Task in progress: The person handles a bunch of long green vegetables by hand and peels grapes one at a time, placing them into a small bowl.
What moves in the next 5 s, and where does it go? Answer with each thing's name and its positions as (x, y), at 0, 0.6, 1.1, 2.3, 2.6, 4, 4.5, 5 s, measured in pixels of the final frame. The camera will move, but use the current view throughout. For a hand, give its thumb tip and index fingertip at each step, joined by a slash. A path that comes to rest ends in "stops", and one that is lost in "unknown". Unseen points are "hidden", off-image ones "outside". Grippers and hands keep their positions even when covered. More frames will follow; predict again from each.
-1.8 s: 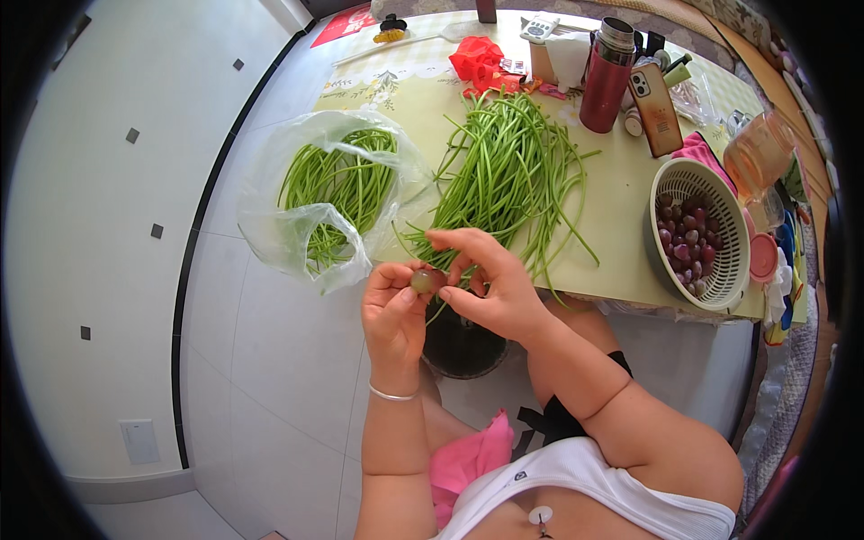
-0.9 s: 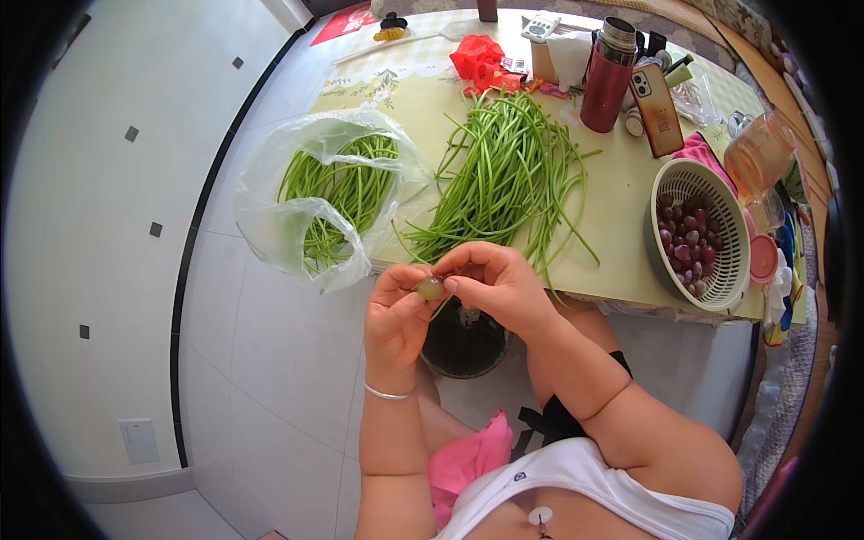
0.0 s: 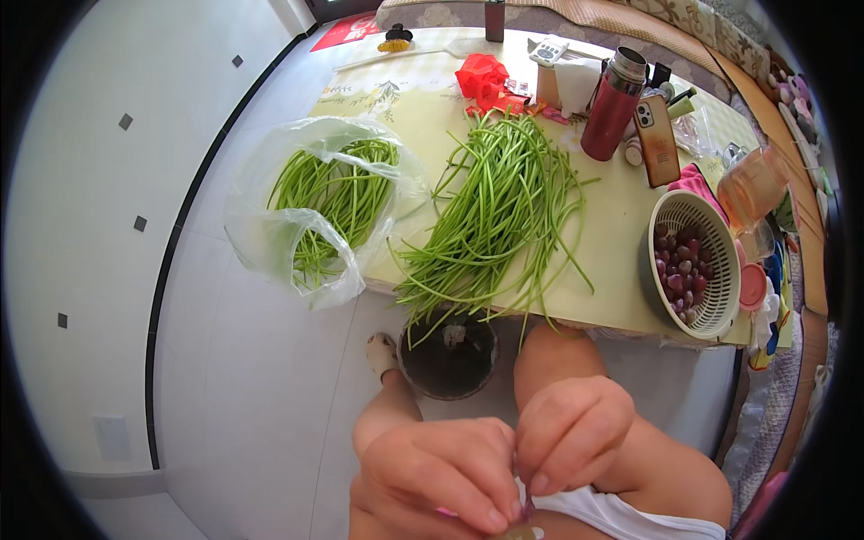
bunch of long green stalks: hidden hidden hidden hidden (558, 225) (555, 231) (554, 232) (578, 226)
left hand: outside/(494, 530) (465, 534)/(482, 529) (436, 417)/(425, 407) (407, 313)/(402, 309) (419, 307)/(406, 294) (450, 315)/(430, 292) stops
right hand: (545, 487)/(534, 485) (575, 488)/(554, 495) (510, 347)/(500, 312) (576, 212)/(589, 216) (569, 207)/(572, 213) (554, 199)/(582, 197) (542, 198)/(574, 184) (569, 199)/(582, 190)

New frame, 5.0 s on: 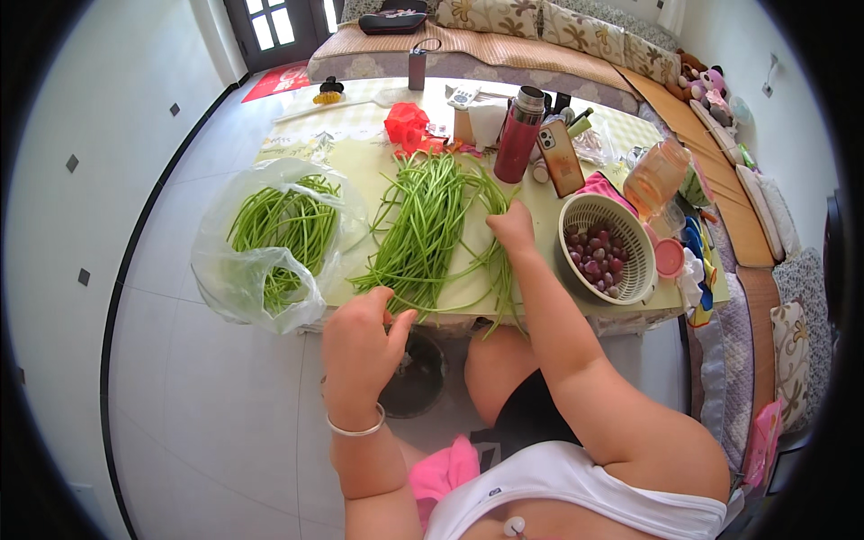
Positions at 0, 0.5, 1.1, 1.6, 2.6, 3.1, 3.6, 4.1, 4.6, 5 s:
bunch of long green stalks: (501, 240) (504, 222) (497, 242) (497, 239) (379, 252) (371, 272) (326, 290) (342, 293) (338, 300) (237, 340)
left hand: (406, 313)/(388, 296) (425, 301)/(413, 285) (435, 297)/(423, 281) (438, 299)/(428, 282) (392, 264)/(383, 230) (376, 269)/(389, 270) (309, 284)/(333, 286) (344, 282)/(356, 286) (344, 282)/(350, 274) (243, 321)/(248, 308)
right hand: (490, 218)/(500, 209) (491, 200)/(491, 188) (489, 228)/(498, 214) (493, 224)/(496, 214) (388, 238)/(376, 224) (414, 234)/(396, 224) (469, 245)/(461, 235) (472, 268)/(467, 259) (421, 271)/(410, 245) (418, 290)/(408, 281)

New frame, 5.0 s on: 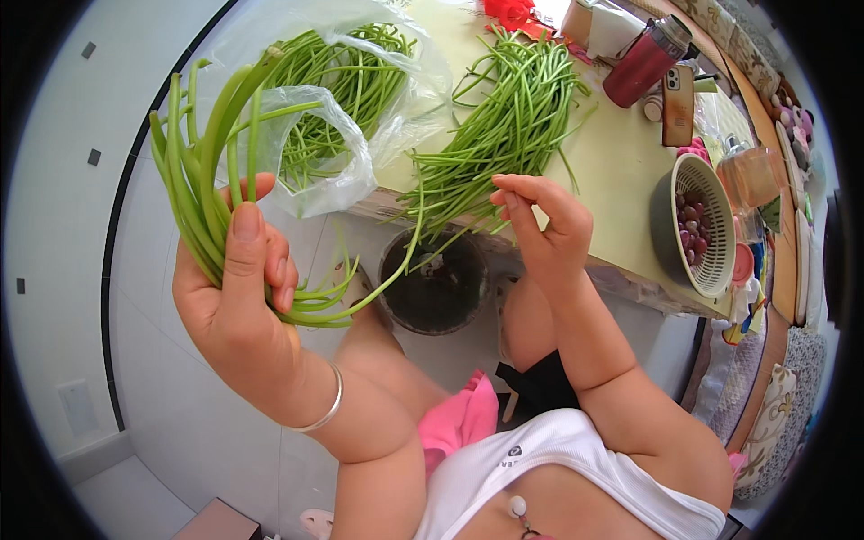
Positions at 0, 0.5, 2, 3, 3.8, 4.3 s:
bunch of long green stalks: (229, 229) (245, 199) (467, 148) (475, 144) (449, 153) (477, 158)
left hand: (243, 198)/(259, 174) (262, 179)/(274, 178) (494, 146)/(488, 137) (505, 146)/(490, 122) (449, 133)/(453, 129) (492, 152)/(486, 133)
right hand: (513, 193)/(505, 178) (580, 141)/(577, 127) (578, 89)/(564, 79) (509, 128)/(501, 128) (546, 102)/(546, 105) (512, 140)/(512, 143)

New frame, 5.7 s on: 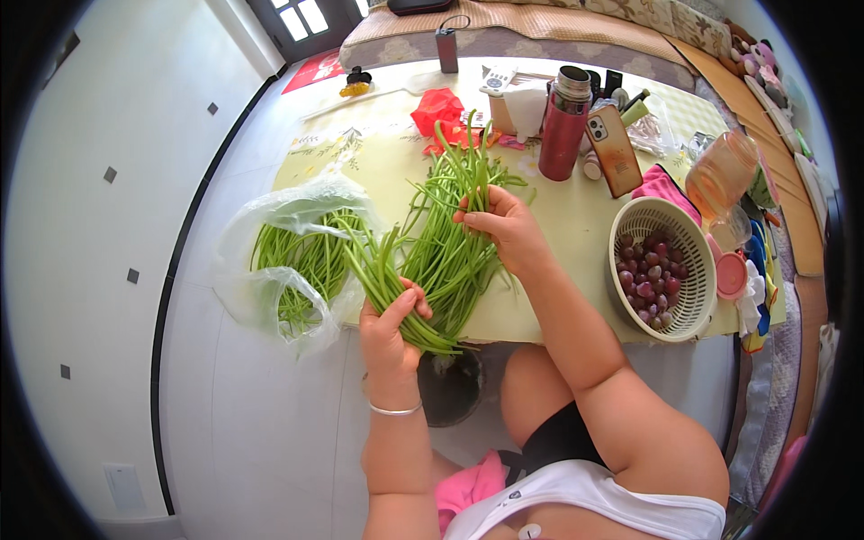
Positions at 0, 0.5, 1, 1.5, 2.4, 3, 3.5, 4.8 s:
clear plastic bag of green stalks: (297, 259) (297, 259) (297, 259) (297, 259) (297, 259) (299, 266) (272, 268) (272, 280)
bunch of long green stalks: (391, 297) (393, 299) (404, 291) (404, 283) (434, 263) (433, 199) (328, 270) (320, 248)
few long green stalks: (477, 196) (438, 262) (433, 249) hidden hidden hidden hidden hidden
left hand: (409, 292)/(405, 280) (396, 287)/(391, 272) (425, 287)/(415, 270) (412, 287)/(406, 277) (413, 314)/(434, 253) (357, 302)/(308, 297) (254, 340)/(242, 315) (254, 358)/(227, 322)
right hand: (467, 217)/(464, 201) (450, 284)/(439, 271) (432, 274)/(427, 269) (427, 298)/(431, 287) (440, 302)/(424, 278) (432, 235)/(419, 216) (317, 286)/(330, 282) (280, 240)/(289, 240)

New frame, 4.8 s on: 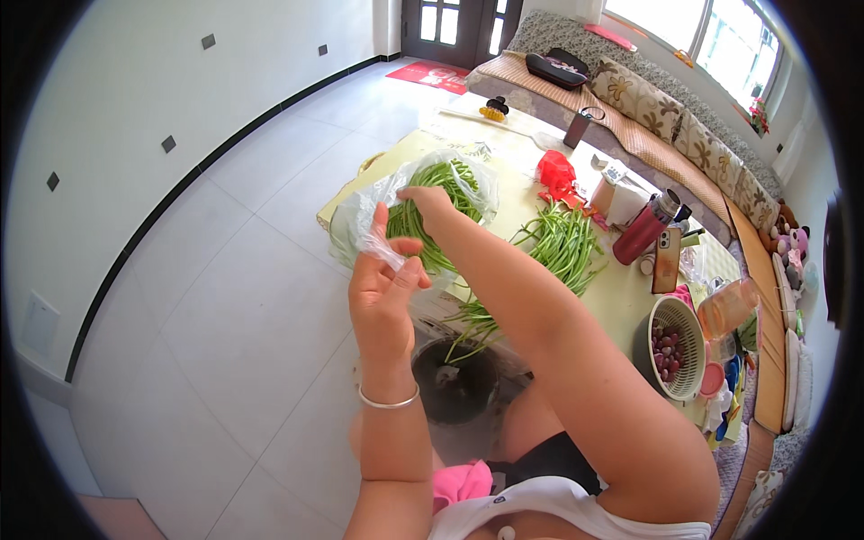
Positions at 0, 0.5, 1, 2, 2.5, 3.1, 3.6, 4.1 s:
clear plastic bag of green stalks: (412, 213) (415, 216) (416, 212) (429, 208) stops
bunch of long green stalks: (435, 216) (441, 235) (427, 216) hidden hidden hidden hidden hidden
left hand: (418, 260)/(392, 215) (411, 265)/(371, 210) (411, 264)/(408, 237) (529, 284)/(527, 278) (573, 333)/(578, 322) (569, 464)/(566, 459) (570, 471)/(564, 472) (567, 476)/(565, 475)
right hand: (404, 189)/(409, 194) (419, 222)/(426, 225) (394, 187)/(398, 178) (598, 264)/(596, 282) (586, 266)/(589, 269) (583, 257)/(585, 259) stops

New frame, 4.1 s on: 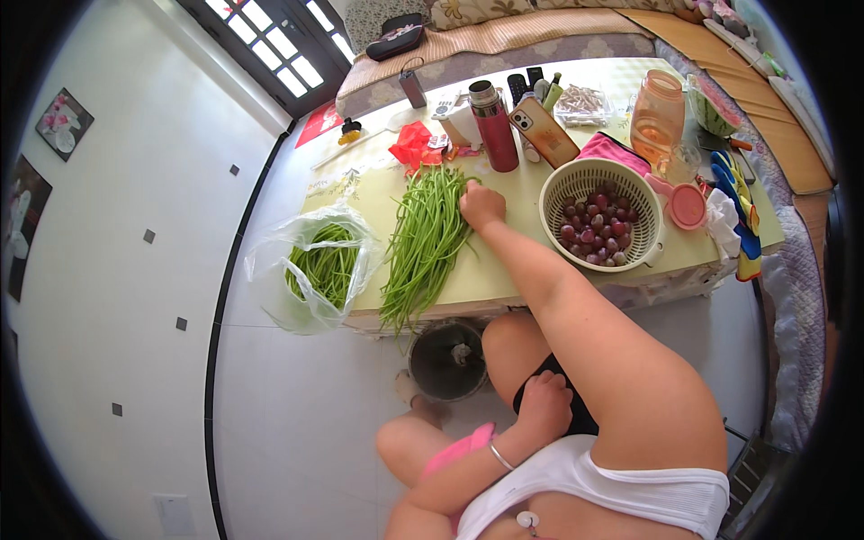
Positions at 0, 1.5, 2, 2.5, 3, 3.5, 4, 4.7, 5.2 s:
small bunch of long green stalks: hidden (472, 211) (477, 212) (471, 214) (470, 213) (490, 223) (483, 226) (476, 228) (475, 230)
left hand: (568, 399)/(568, 398) (498, 321)/(494, 304) (444, 249)/(439, 240) (447, 236)/(441, 231) (466, 223)/(464, 223) (466, 249)/(455, 252) (455, 260)/(448, 263) (446, 228)/(441, 230) (446, 217)/(440, 219)
right hand: (467, 195)/(471, 194) (469, 185)/(469, 186) (492, 199)/(489, 197) (484, 199)/(480, 199) (473, 194)/(463, 202) (481, 206)/(480, 204) (477, 219)/(471, 216) (472, 213)/(465, 212) (470, 210)/(466, 211)

